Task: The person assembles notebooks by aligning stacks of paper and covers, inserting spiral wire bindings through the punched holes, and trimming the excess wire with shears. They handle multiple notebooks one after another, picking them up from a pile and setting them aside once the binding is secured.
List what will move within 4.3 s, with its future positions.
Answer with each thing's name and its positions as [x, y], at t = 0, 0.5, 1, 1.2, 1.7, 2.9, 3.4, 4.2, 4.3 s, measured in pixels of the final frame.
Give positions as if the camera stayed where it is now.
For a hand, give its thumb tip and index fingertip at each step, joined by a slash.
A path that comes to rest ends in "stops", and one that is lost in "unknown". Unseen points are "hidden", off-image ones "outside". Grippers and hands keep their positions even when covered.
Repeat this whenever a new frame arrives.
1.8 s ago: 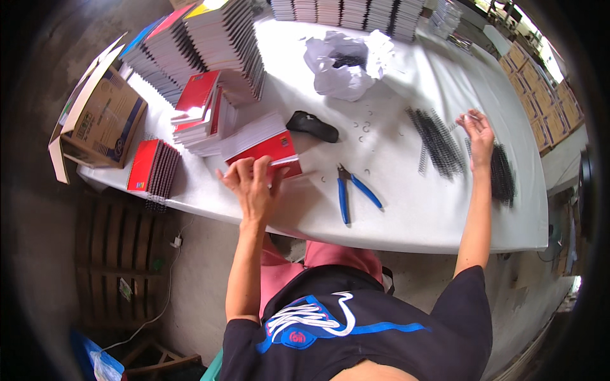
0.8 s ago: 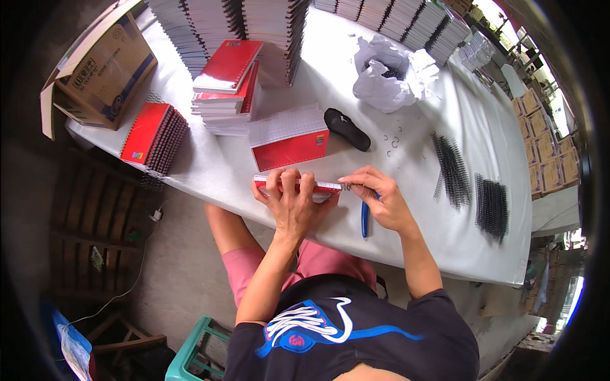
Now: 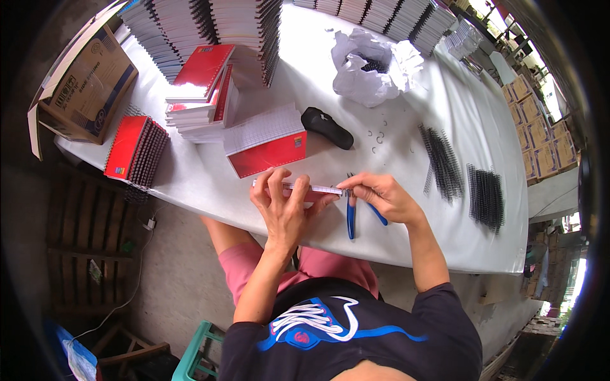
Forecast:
black rubber pad: [327, 128] [327, 128] [337, 112] [400, 123] [387, 207] [352, 209] [343, 246] [336, 212] [336, 205]
red notebook: [299, 192] [304, 207] [308, 212] [308, 217] [311, 222] [310, 209] [308, 222] [296, 212] [303, 213]
black spiral coil: [370, 198] [379, 223] [378, 230] [387, 228] [375, 228] [372, 224] [361, 222] [341, 217] [347, 217]
left hand: [330, 197]/[304, 182] [332, 213]/[309, 203] [327, 225]/[305, 215] [333, 225]/[308, 215] [334, 226]/[304, 218] [324, 216]/[287, 193] [289, 232]/[269, 223] [297, 226]/[261, 206] [298, 222]/[268, 206]
right hand: [352, 194]/[340, 187] [360, 204]/[342, 192] [351, 128]/[349, 109] [406, 139]/[390, 115] [381, 216]/[368, 213] [359, 216]/[348, 196] [351, 238]/[348, 230] [337, 220]/[336, 201] [336, 218]/[337, 197]

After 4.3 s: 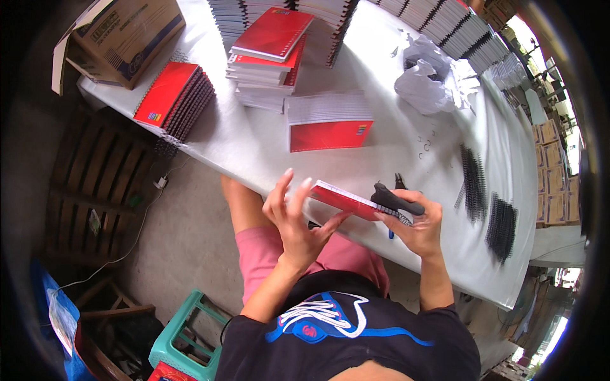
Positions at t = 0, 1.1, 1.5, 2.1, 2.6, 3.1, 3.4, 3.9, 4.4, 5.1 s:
blue-handled wire cutters: [398, 194] [398, 194] [398, 194] [398, 194] [406, 202] [383, 199] [382, 203] [365, 216] [421, 211] [421, 211]
black rubber pad: [396, 201] [408, 209] [383, 215] [437, 157] [442, 161] stops
red notebook: [349, 202] [356, 204] [350, 197] [359, 205] [366, 159] [369, 162] [371, 159] [369, 163] [323, 169] [124, 69]
black spiral coil: [393, 214] [397, 221] [373, 203] [372, 201] [377, 149] [379, 153] [379, 150] [378, 153] [336, 142] [173, 53]
left hand: [343, 210]/[321, 187] [367, 215]/[328, 177] [366, 214]/[328, 172] [339, 177]/[327, 172] [343, 166]/[336, 153] [347, 175]/[345, 156] [349, 176]/[348, 160] [346, 177]/[342, 163] [250, 172]/[243, 153] [48, 95]/[42, 90]
right hand: [381, 214]/[387, 193] [389, 213]/[377, 199] [380, 194]/[370, 179] [432, 171]/[436, 152] [399, 216]/[409, 192] [371, 213]/[375, 186] [370, 217]/[374, 190] [380, 224]/[366, 204] [374, 170]/[404, 120] [123, 57]/[144, 5]

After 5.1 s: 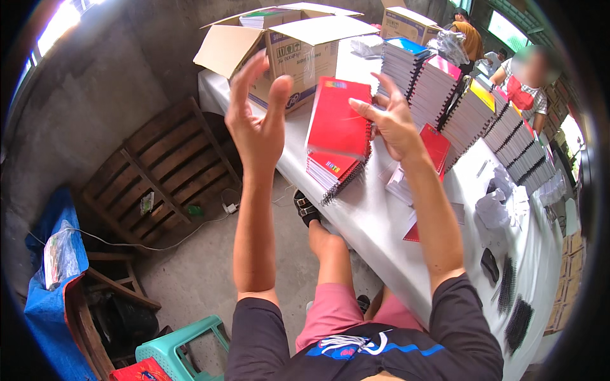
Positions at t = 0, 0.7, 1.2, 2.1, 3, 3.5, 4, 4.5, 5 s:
stack of unbound red notebooks: [429, 222] [429, 222] [436, 223] [433, 241] [420, 214] [425, 216] stops
red notebook: [341, 118] [338, 144] [341, 149] stops
black spiral coil: [369, 129] [348, 160] [357, 164] stops
black spiral coil: hidden hidden hidden hidden hidden [514, 286] [505, 267] [466, 254] [475, 251]
left hand: [293, 84]/[271, 67] [318, 142]/[318, 141] [445, 245]/[458, 216] [435, 253]/[421, 220] [408, 239]/[436, 207] [417, 234]/[432, 219] [414, 245]/[434, 231] [411, 249]/[433, 237] [436, 252]/[432, 244]
right hand: [349, 109]/[367, 75] [345, 147]/[370, 137] [489, 253]/[501, 235] [439, 272]/[457, 224] [450, 235]/[462, 202] [516, 295]/[522, 278] [502, 273]/[507, 246] [464, 260]/[464, 235] [473, 251]/[472, 236]

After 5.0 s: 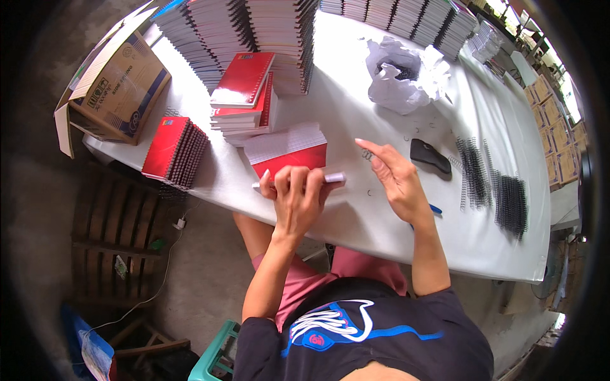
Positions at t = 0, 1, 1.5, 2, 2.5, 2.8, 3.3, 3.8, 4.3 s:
black rubber pad: [430, 156] [430, 156] [430, 156] [430, 156] [427, 153] [427, 168] [360, 205] [380, 210] [329, 197]
red notebook: [299, 182] [309, 200] [318, 199] [322, 198] [329, 211] [334, 214] [331, 210] [339, 205] [340, 205]
black spiral coil: [376, 162] [372, 190] [381, 204] [381, 201] [385, 227] [386, 228] [389, 230] [376, 216] [365, 210]
left hand: [331, 181]/[316, 176] [343, 199]/[320, 197] [349, 203]/[321, 188] [346, 205]/[323, 195] [346, 220]/[319, 209] [351, 223]/[323, 212] [353, 223]/[324, 207] [350, 213]/[303, 187] [349, 215]/[301, 181]
right hand: [371, 163]/[361, 144] [359, 197]/[350, 188] [367, 210]/[354, 190] [370, 207]/[357, 197] [440, 167]/[427, 145] [424, 185]/[422, 168] [371, 209]/[360, 205] [386, 214]/[381, 206] [357, 200]/[339, 198]

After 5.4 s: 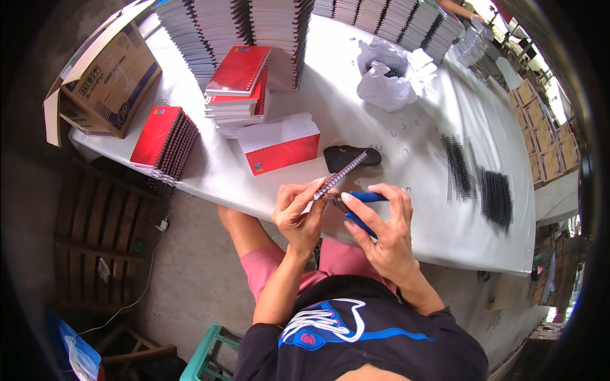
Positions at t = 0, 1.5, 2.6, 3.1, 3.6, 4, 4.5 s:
blue-handled wire cutters: [357, 206] [401, 202] stops
red notebook: [335, 180] [157, 135] [151, 137] stops
black spiral coil: [342, 174] [148, 124] [139, 133] stops
black spiral coil: hidden hidden [460, 166] [456, 148] [361, 155] [358, 159] [364, 158]
left hand: [328, 193]/[320, 178] [136, 151]/[135, 149] [287, 156]/[294, 134] [282, 168]/[296, 143] [281, 177]/[296, 149] [281, 182]/[299, 153] [313, 164]/[294, 149]
right hand: [348, 225]/[347, 198] [169, 110]/[167, 100] [451, 169]/[458, 159] [458, 154]/[453, 120] [376, 171]/[354, 141] [370, 176]/[348, 146] [364, 166]/[354, 147]

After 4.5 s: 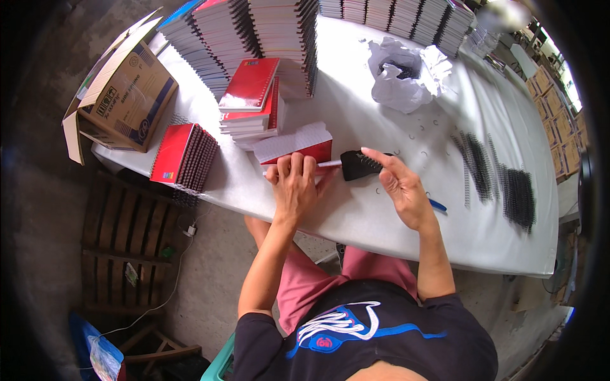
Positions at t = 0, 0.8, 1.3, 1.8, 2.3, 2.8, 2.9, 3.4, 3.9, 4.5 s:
black rubber pad: [366, 164] [366, 164] [366, 164] [363, 164] [379, 201] [376, 218] [363, 188] [371, 216] [329, 196] [348, 161]
red notebook: [303, 169] [317, 202] [320, 197] [331, 208] [333, 213] [333, 205] [341, 204] [332, 205] [344, 210] [334, 197]
black spiral coil: [378, 167] [380, 186] [379, 195] [394, 220] [387, 224] [391, 226] [375, 204] [378, 220] [367, 211] [347, 193]
left hand: [331, 172]/[311, 159] [352, 198]/[328, 198] [356, 198]/[327, 194] [354, 213]/[329, 201] [360, 218]/[328, 208] [355, 212]/[323, 198] [356, 207]/[322, 192] [358, 218]/[307, 186] [358, 220]/[306, 185] [352, 201]/[304, 187]
right hand: [379, 175]/[368, 156] [371, 191]/[366, 179] [369, 204]/[358, 190] [383, 175]/[367, 165] [384, 208]/[371, 203] [381, 204]/[366, 203] [380, 187]/[362, 181] [370, 206]/[356, 207] [343, 190]/[327, 185] [359, 171]/[348, 150]

